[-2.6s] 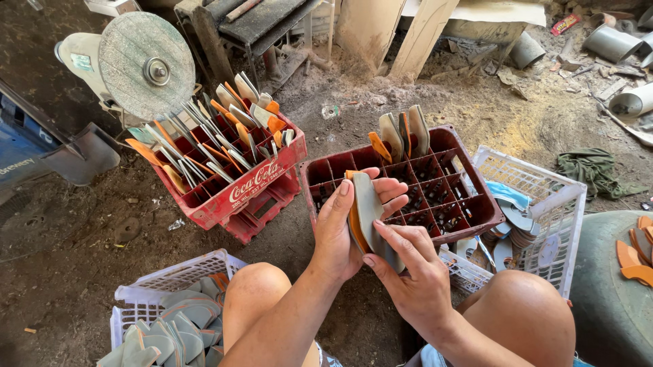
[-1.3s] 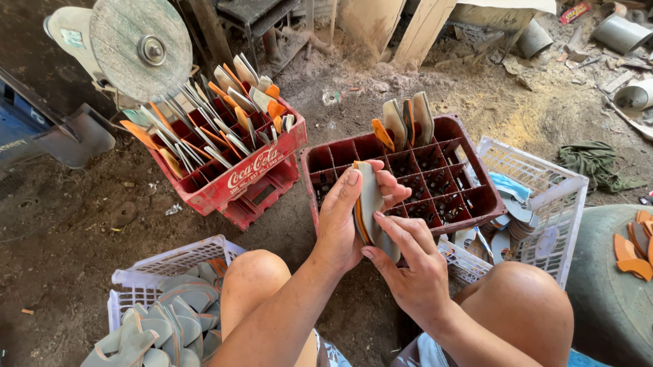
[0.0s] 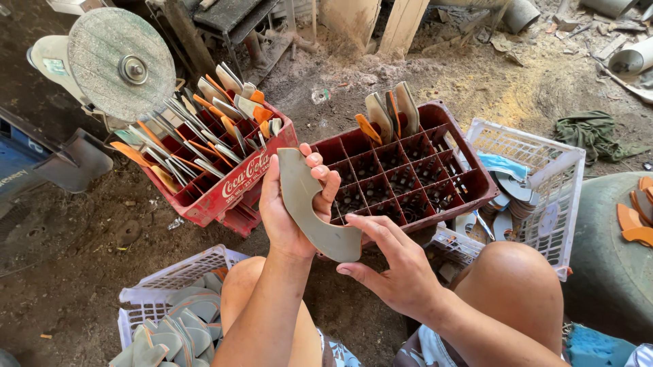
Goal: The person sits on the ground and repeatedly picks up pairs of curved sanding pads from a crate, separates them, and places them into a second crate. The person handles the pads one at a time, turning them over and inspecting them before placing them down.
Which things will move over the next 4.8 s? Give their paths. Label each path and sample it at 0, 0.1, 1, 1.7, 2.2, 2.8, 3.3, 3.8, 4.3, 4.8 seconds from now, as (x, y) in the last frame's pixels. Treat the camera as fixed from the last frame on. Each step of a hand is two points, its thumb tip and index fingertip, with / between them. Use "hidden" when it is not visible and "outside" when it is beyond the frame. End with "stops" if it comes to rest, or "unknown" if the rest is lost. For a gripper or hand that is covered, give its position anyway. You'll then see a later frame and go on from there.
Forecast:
grey and orange curved pad stack: (304, 212) (305, 212) (307, 213) (305, 218) (324, 218) (309, 217) (303, 215) (300, 213) (306, 213) (310, 212)
left hand: (273, 157)/(302, 150) (274, 156)/(307, 150) (274, 158)/(310, 152) (275, 160)/(306, 156) (303, 161)/(329, 150) (283, 161)/(308, 153) (272, 162)/(299, 151) (268, 159)/(298, 149) (282, 157)/(309, 152) (272, 160)/(321, 151)
right hand: (341, 270)/(349, 214) (342, 271)/(347, 221) (339, 272)/(342, 227) (338, 287)/(345, 236) (338, 286)/(350, 235) (342, 279)/(345, 231) (345, 270)/(345, 227) (345, 270)/(344, 222) (343, 273)/(346, 227) (347, 250)/(338, 235)

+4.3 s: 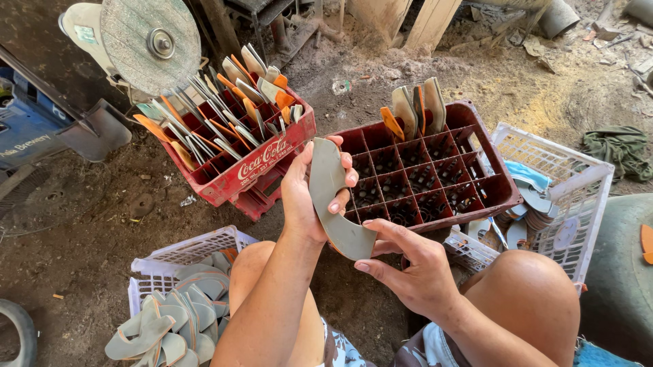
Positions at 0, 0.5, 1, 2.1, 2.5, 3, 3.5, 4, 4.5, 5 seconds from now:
grey and orange curved pad stack: (329, 204) (330, 204) (344, 211) (364, 200) (348, 228) (355, 227) (356, 237) (347, 248) (337, 226) (121, 347)
left hand: (308, 145)/(336, 142) (301, 147)/(349, 142) (353, 185)/(372, 163) (362, 162)/(378, 150) (351, 150)/(348, 184) (348, 151)/(358, 185) (350, 149)/(361, 185) (359, 156)/(372, 193) (366, 180)/(371, 149) (143, 284)/(121, 269)
right hand: (361, 268)/(367, 222) (366, 245)/(356, 229) (372, 235)/(367, 223) (372, 217)/(374, 235) (371, 230)/(369, 254) (386, 215)/(372, 251) (383, 217)/(366, 248) (367, 259)/(360, 268) (364, 234)/(355, 227) (347, 258)/(343, 237)

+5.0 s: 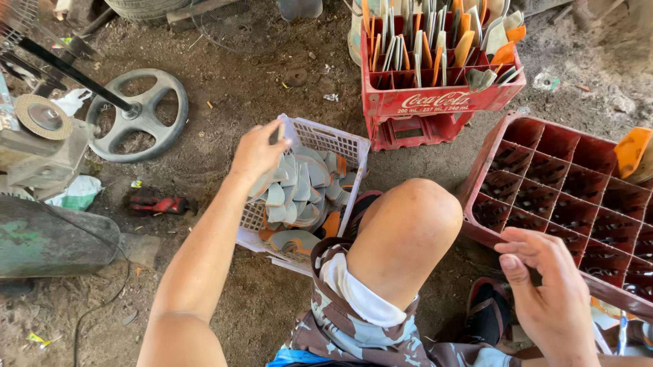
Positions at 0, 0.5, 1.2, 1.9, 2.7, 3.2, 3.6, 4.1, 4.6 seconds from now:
grey and orange curved pad stack: (261, 177) (267, 167) (265, 169) (272, 171) (279, 176) (279, 167) stops
left hand: (292, 143)/(282, 119) (274, 163)/(261, 148) (267, 194)/(271, 169) (275, 193)/(274, 165) (294, 189)/(280, 152) (391, 153)/(384, 111) (555, 288)/(618, 247) (546, 273)/(608, 247) outside/(646, 167)
right hand: (505, 253)/(511, 232) (494, 257)/(499, 236) (497, 259)/(507, 240) (531, 277)/(548, 258) outside outside outside outside outside

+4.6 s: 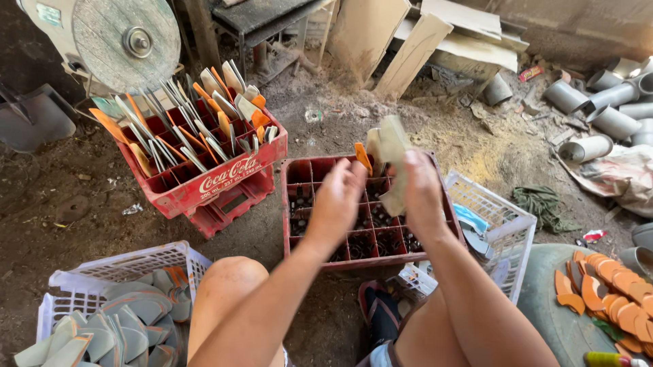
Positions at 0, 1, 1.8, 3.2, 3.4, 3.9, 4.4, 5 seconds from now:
grey curved pad: (394, 163) (334, 169) (332, 213) (324, 189) (322, 191) (325, 179) (322, 176) (336, 176)
orange curved pad: (397, 162) (335, 169) (376, 163) (432, 135) (346, 177) (320, 179) (312, 194) (317, 179)
grey curved pad with cream underside: (400, 161) (337, 168) (381, 162) (372, 197) stops
left hand: (367, 174)/(359, 167) (335, 161)/(327, 159) (333, 166)/(329, 168) (306, 155)/(319, 143) (316, 159)/(309, 134) (321, 160)/(321, 144) (286, 149)/(305, 133) (286, 148)/(324, 131)
right hand: (412, 155)/(396, 153) (350, 191)/(346, 176) (381, 179)/(379, 165) (429, 151)/(433, 152) (361, 195)/(368, 192) (324, 211)/(332, 203) (332, 203)/(341, 190) (337, 211)/(350, 187)

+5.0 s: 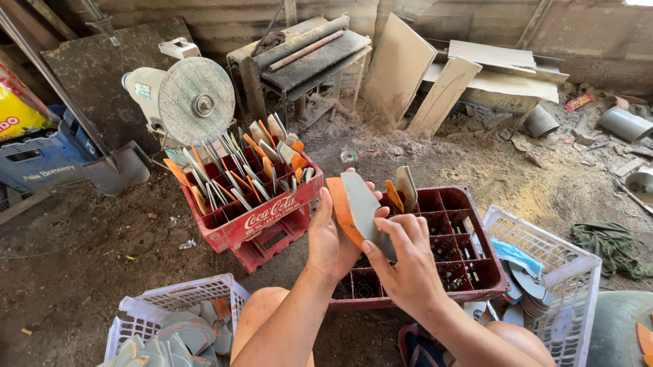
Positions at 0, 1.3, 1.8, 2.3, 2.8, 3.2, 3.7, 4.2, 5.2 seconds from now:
grey curved pad: (364, 212) (362, 223) (362, 225) (341, 225) (333, 229) (335, 230) (336, 231) (335, 230) (341, 236)
orange curved pad: (344, 214) (349, 228) (349, 229) (338, 228) (331, 231) (333, 232) (333, 232) (333, 231) (339, 238)
left hand: (320, 189)/(353, 173) (334, 198)/(349, 184) (335, 196)/(358, 185) (310, 189)/(334, 179) (303, 190)/(325, 177) (306, 189)/(328, 179) (306, 191)/(329, 182) (306, 190)/(331, 184) (325, 190)/(332, 174)
right hand: (366, 244)/(378, 222) (361, 256)/(374, 236) (360, 258)/(372, 236) (355, 267)/(368, 226) (361, 275)/(375, 231) (361, 275)/(371, 237) (362, 275)/(368, 237) (361, 274)/(367, 237) (384, 243)/(376, 237)

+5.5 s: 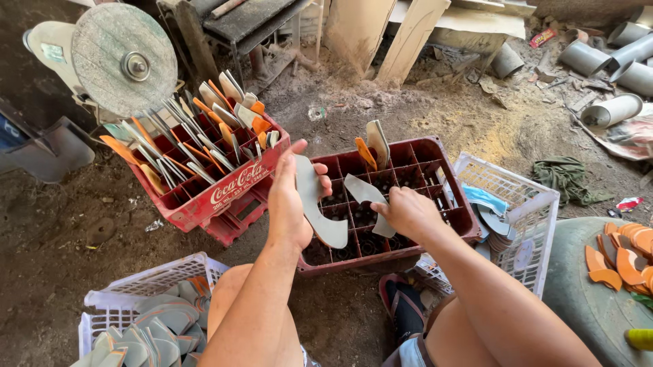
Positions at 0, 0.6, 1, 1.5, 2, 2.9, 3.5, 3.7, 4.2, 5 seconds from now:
grey curved pad: (311, 206) (344, 228) (321, 207) (337, 192) (331, 180) (331, 182) (332, 183) (333, 181) (337, 184) (337, 188)
orange curved pad: (309, 208) (342, 230) (319, 209) (329, 194) (319, 182) (322, 183) (324, 184) (325, 183) (331, 184) (328, 189)
grey curved pad with cream underside: (371, 199) (332, 175) (313, 177) (269, 179) (276, 184) (260, 199) (260, 200) (261, 199) (253, 202) (261, 207)
left hand: (287, 160)/(301, 146) (328, 170)/(333, 167) (282, 165)/(293, 158) (252, 158)/(267, 138) (300, 163)/(321, 143) (306, 166)/(330, 147) (309, 168)/(332, 150) (311, 170)/(335, 151) (319, 186)/(339, 155) (344, 205)/(347, 160)
right hand: (373, 207)/(397, 206) (349, 204)/(357, 199) (327, 233)/(336, 205) (351, 227)/(352, 202) (334, 212)/(344, 189) (333, 215)/(343, 192) (331, 215)/(342, 191) (330, 216)/(342, 190) (334, 220)/(345, 192) (334, 225)/(343, 198)

